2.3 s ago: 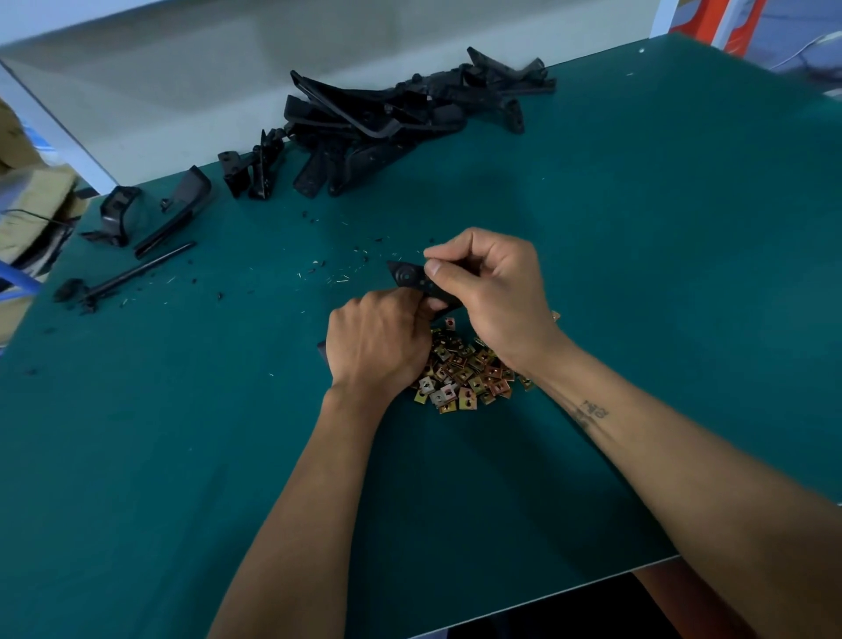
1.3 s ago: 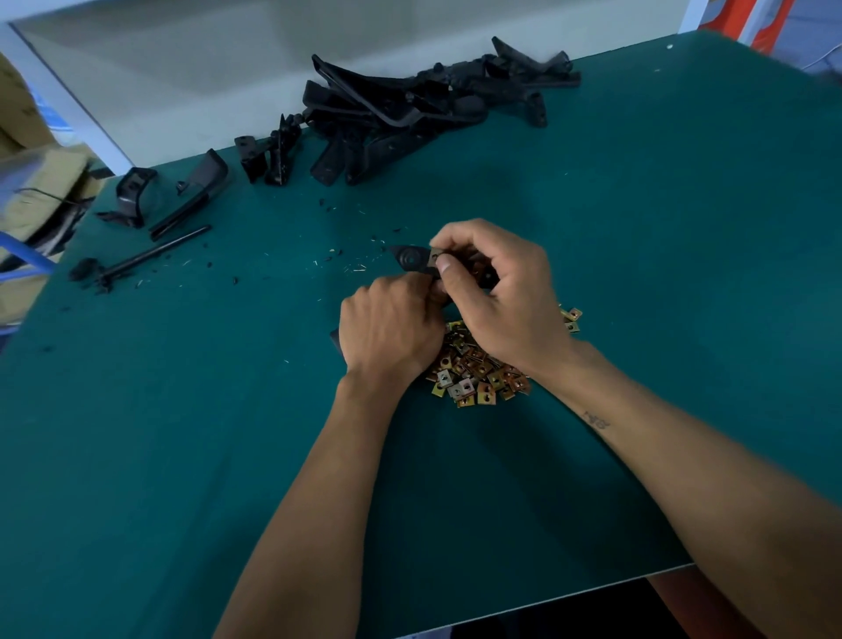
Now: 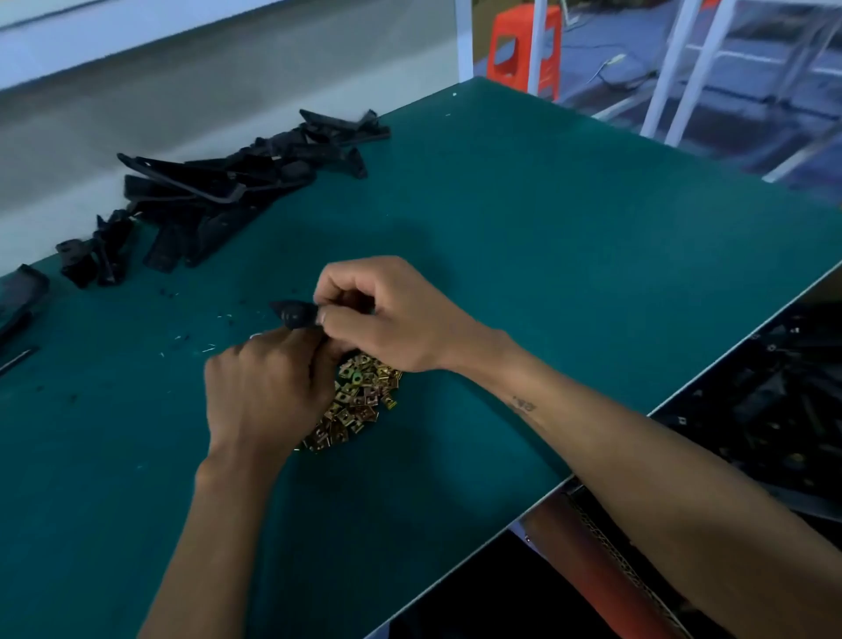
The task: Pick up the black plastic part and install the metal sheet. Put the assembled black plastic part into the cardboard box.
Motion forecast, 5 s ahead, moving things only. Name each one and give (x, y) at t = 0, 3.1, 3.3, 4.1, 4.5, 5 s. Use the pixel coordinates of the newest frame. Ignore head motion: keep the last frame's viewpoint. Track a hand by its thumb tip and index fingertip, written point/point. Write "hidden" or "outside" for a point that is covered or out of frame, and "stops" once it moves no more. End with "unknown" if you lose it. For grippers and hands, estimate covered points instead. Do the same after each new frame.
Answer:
black angled plastic bracket: (346, 158) (346, 158) (346, 158) (333, 133) (271, 261) (37, 358)
left hand: (333, 330)/(307, 360) (628, 299)/(652, 289) (275, 293)/(292, 279) (192, 342)/(205, 330) (245, 322)/(190, 289) (44, 382)/(30, 370)

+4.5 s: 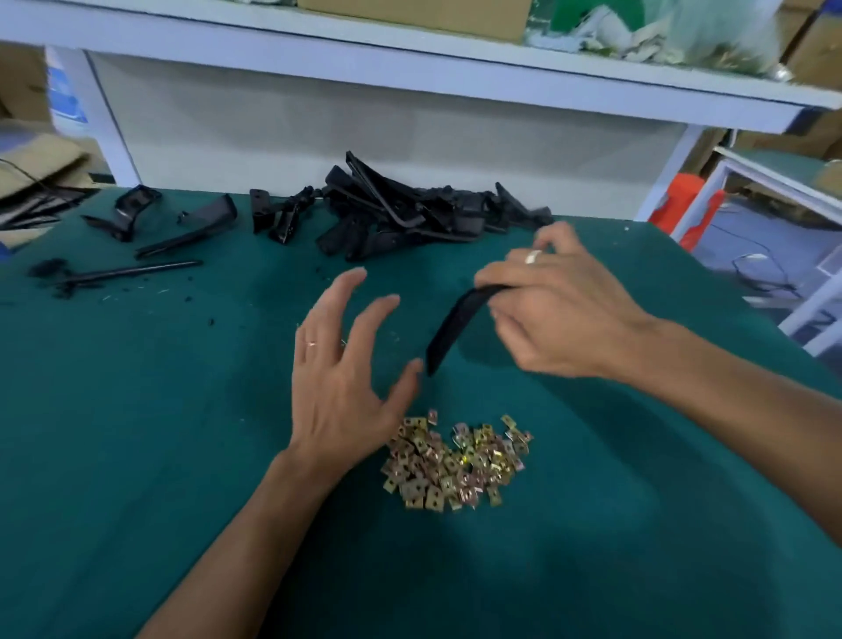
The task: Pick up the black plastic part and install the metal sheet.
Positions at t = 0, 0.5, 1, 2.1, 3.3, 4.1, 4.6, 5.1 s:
black angled plastic bracket: (463, 311) (242, 300) (285, 331) (342, 375) (348, 353) (344, 355) (352, 358) (353, 349)
small brass metal clip: hidden hidden hidden hidden (386, 366) (434, 345) (448, 324) (426, 335)
left hand: (413, 351)/(387, 300) (243, 317)/(243, 302) (296, 310)/(293, 328) (350, 408)/(355, 382) (382, 379)/(377, 365) (381, 374)/(371, 373) (365, 348)/(367, 355) (359, 332)/(362, 362)
right hand: (504, 303)/(512, 325) (375, 292)/(347, 208) (374, 404)/(372, 393) (368, 398)/(393, 402) (391, 370)/(403, 373) (435, 347)/(435, 348) (446, 337)/(453, 322) (428, 339)/(425, 328)

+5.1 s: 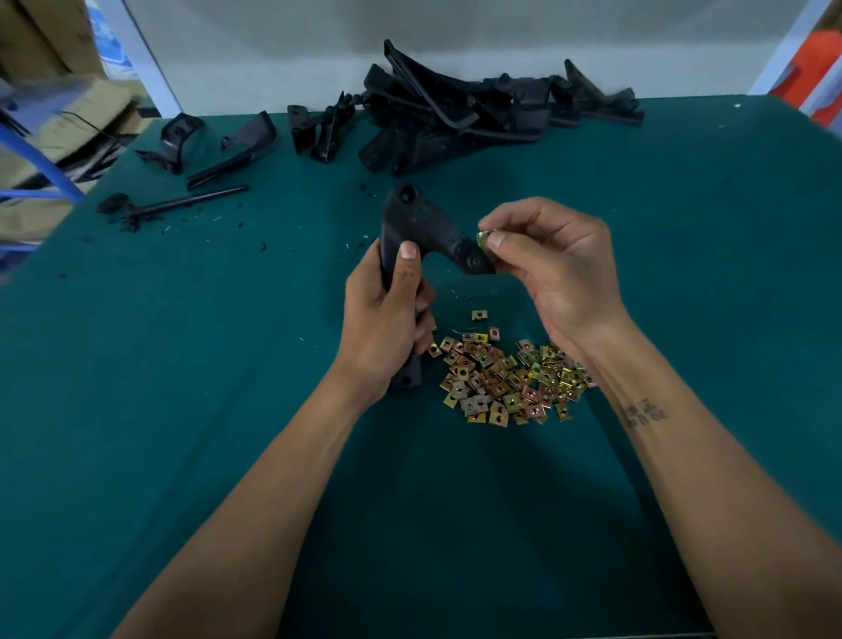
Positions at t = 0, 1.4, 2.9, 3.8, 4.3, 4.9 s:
black angled plastic bracket: (403, 250) (404, 246) (387, 243) (432, 260) stops
small brass metal clip: (484, 237) (474, 233) (438, 232) (492, 266) (503, 272) (496, 275)
small brass metal clip: (479, 315) (479, 315) hidden (486, 223) (493, 219) (480, 224)
left hand: (410, 240)/(415, 272) (412, 240)/(415, 268) (393, 240)/(401, 271) (450, 261)/(441, 281) (460, 265)/(449, 282) (456, 264)/(444, 283)
right hand: (487, 243)/(484, 228) (470, 234)/(477, 228) (469, 310)/(472, 308) (488, 216)/(492, 206) (497, 208)/(500, 212) (480, 223)/(491, 228)

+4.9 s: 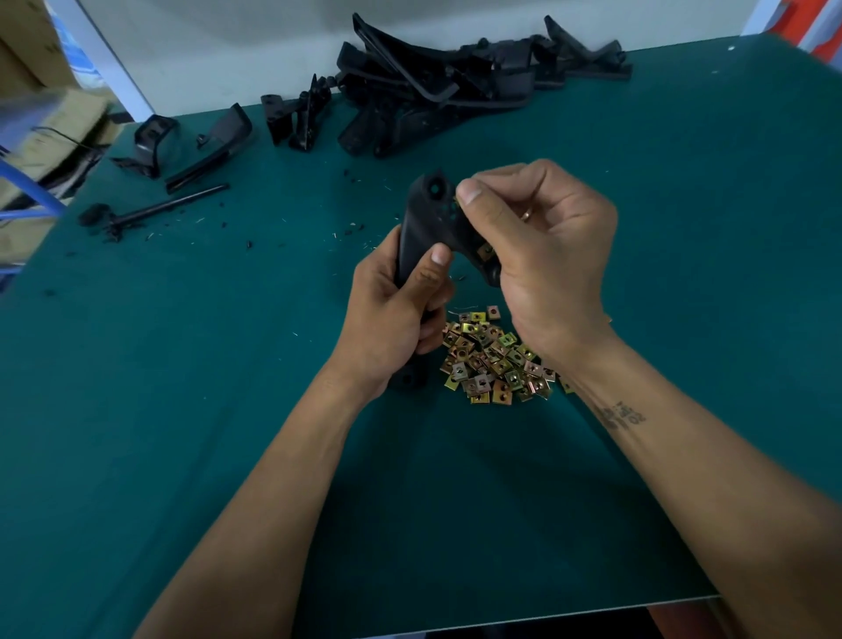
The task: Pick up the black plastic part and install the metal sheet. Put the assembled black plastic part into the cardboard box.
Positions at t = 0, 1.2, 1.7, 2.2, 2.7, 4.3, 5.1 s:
black angled plastic bracket: (424, 240) outside hidden hidden hidden hidden hidden
left hand: (443, 243)/(433, 264) outside unknown
right hand: (463, 196)/(474, 201) outside unknown

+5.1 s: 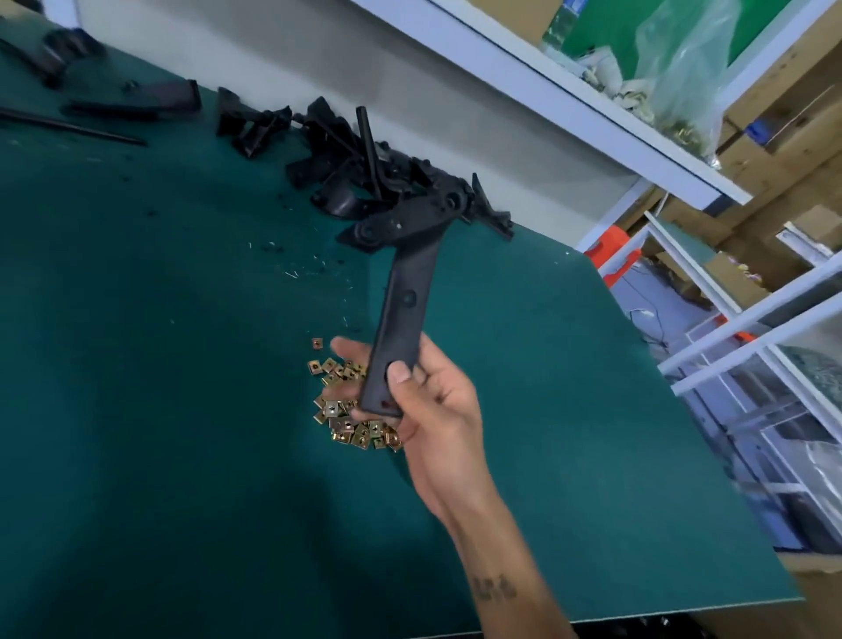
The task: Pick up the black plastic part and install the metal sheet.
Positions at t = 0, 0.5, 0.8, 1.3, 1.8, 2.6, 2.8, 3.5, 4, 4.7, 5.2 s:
black angled plastic bracket: hidden hidden (306, 275) (277, 258) (285, 254) (377, 291) (384, 295) (369, 304) (376, 307) stops
small brass metal clip: (317, 344) (317, 344) (317, 344) (317, 344) (315, 345) (425, 307) (439, 296) (429, 292) (412, 296) stops

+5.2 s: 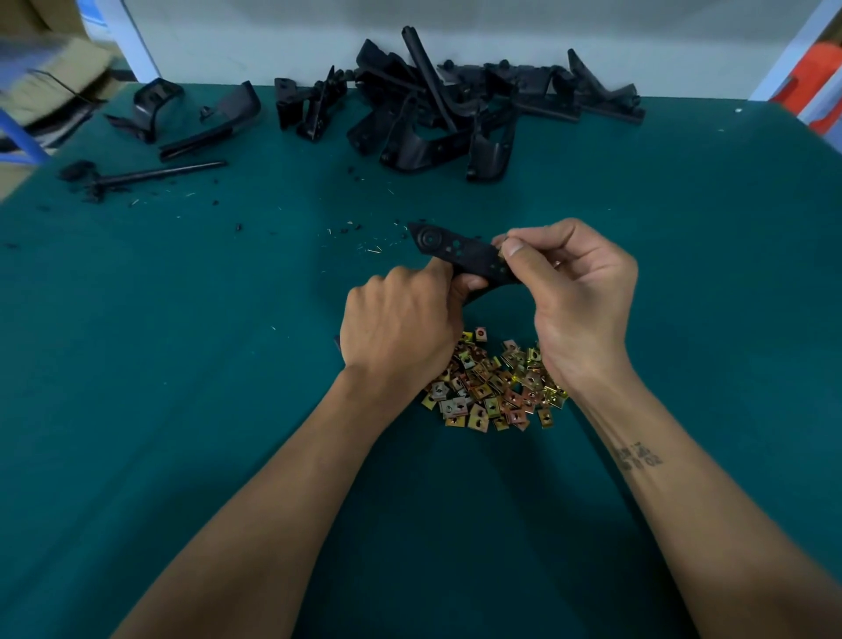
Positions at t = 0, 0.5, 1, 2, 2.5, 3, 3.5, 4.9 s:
black angled plastic bracket: (467, 262) (445, 243) (433, 239) (477, 275) (488, 284) (483, 281) (474, 277) (477, 287)
small brass metal clip: (501, 249) (472, 236) (455, 228) (504, 280) (518, 299) hidden hidden hidden
small brass metal clip: (482, 336) (482, 336) (479, 331) (517, 233) (497, 254) (483, 247) (494, 253) (487, 266)
left hand: (472, 269)/(434, 294) (456, 248)/(420, 278) (443, 239)/(409, 277) (484, 284)/(447, 287) (498, 296)/(454, 301) (495, 291)/(454, 298) (481, 292)/(449, 297) (463, 293)/(438, 307)
right hand: (506, 243)/(514, 242) (503, 253)/(484, 233) (474, 337)/(478, 326) (518, 238)/(517, 211) (502, 251)/(501, 214) (484, 251)/(495, 246) (483, 253)/(471, 258) (484, 258)/(477, 286)

